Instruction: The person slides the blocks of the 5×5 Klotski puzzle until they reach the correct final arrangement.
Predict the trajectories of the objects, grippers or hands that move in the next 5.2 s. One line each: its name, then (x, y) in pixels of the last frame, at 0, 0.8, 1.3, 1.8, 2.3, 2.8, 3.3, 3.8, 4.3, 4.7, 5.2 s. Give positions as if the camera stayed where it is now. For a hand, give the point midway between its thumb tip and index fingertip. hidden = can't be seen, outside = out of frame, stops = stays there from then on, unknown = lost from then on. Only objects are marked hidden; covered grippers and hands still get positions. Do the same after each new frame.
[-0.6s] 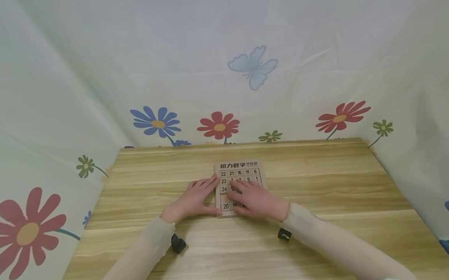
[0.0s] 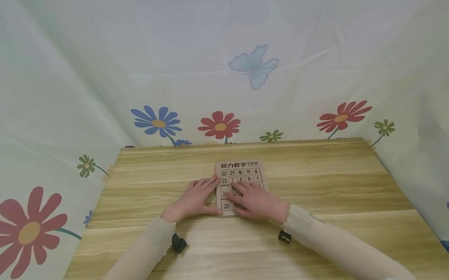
right hand: (224, 201) (222, 189) (223, 197) (224, 187) (222, 184) (226, 186) (225, 183) (223, 182) (235, 181) (230, 181) (237, 180)

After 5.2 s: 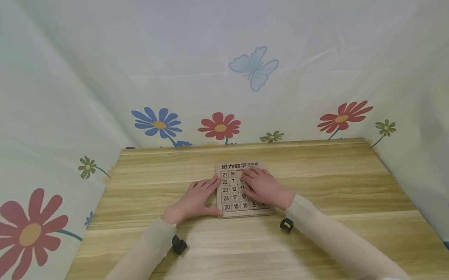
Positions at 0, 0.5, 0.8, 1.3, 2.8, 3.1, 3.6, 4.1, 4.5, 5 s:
right hand: (237, 181) (241, 182) (236, 182) (252, 180) (256, 189) (255, 186) (253, 180) (260, 201) (263, 211) (260, 202)

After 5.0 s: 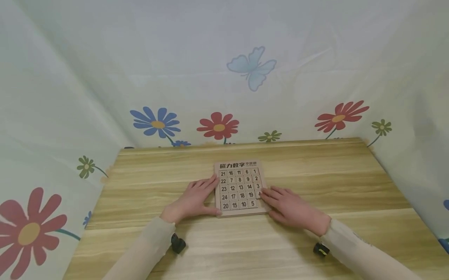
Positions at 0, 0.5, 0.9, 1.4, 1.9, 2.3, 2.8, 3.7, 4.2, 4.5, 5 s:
wooden tile number 20: (225, 205) (225, 205) (225, 205) (225, 205) (226, 206) (235, 205) stops
wooden tile number 24: (224, 197) (224, 197) (224, 197) (224, 197) (224, 197) (224, 197) (224, 197) (224, 197) (225, 205) stops
wooden tile number 5: (253, 204) (255, 204) (262, 203) hidden hidden hidden hidden hidden hidden hidden (261, 203)
wooden tile number 15: (234, 205) (234, 205) (234, 205) (235, 205) hidden hidden hidden (244, 204) stops
right hand: (258, 201) (250, 211) (258, 210) (232, 214) (227, 214) (237, 213) (230, 196) (220, 182) (222, 189) (223, 192) (251, 177)

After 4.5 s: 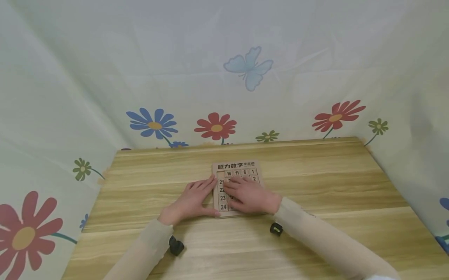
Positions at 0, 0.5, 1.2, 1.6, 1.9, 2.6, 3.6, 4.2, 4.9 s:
right hand: (222, 193) (249, 178) (245, 179) (241, 180) (249, 183) (251, 185) (257, 201) (258, 199) (256, 197)

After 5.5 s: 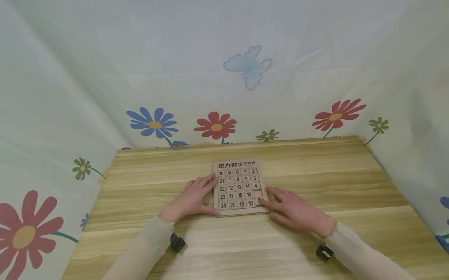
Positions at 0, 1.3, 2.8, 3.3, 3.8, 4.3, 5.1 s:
wooden tile number 20: (233, 205) (233, 205) (233, 205) (242, 204) stops
wooden tile number 24: (223, 205) (223, 205) (223, 205) (223, 205) (223, 206) (232, 205) (233, 205)
right hand: (259, 206) (256, 208) (232, 212) (242, 211) (224, 213) (235, 212) (224, 211)

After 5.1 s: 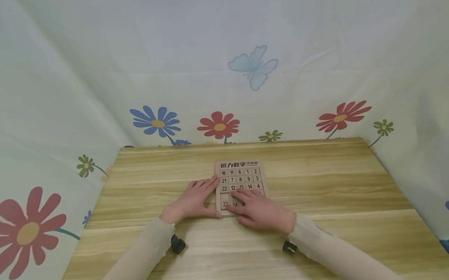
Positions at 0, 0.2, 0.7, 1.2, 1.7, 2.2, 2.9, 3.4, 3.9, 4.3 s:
right hand: (226, 211) (227, 212) (224, 195) (225, 204) (223, 190) (225, 197) (221, 184) (225, 184) (220, 183) (233, 182)

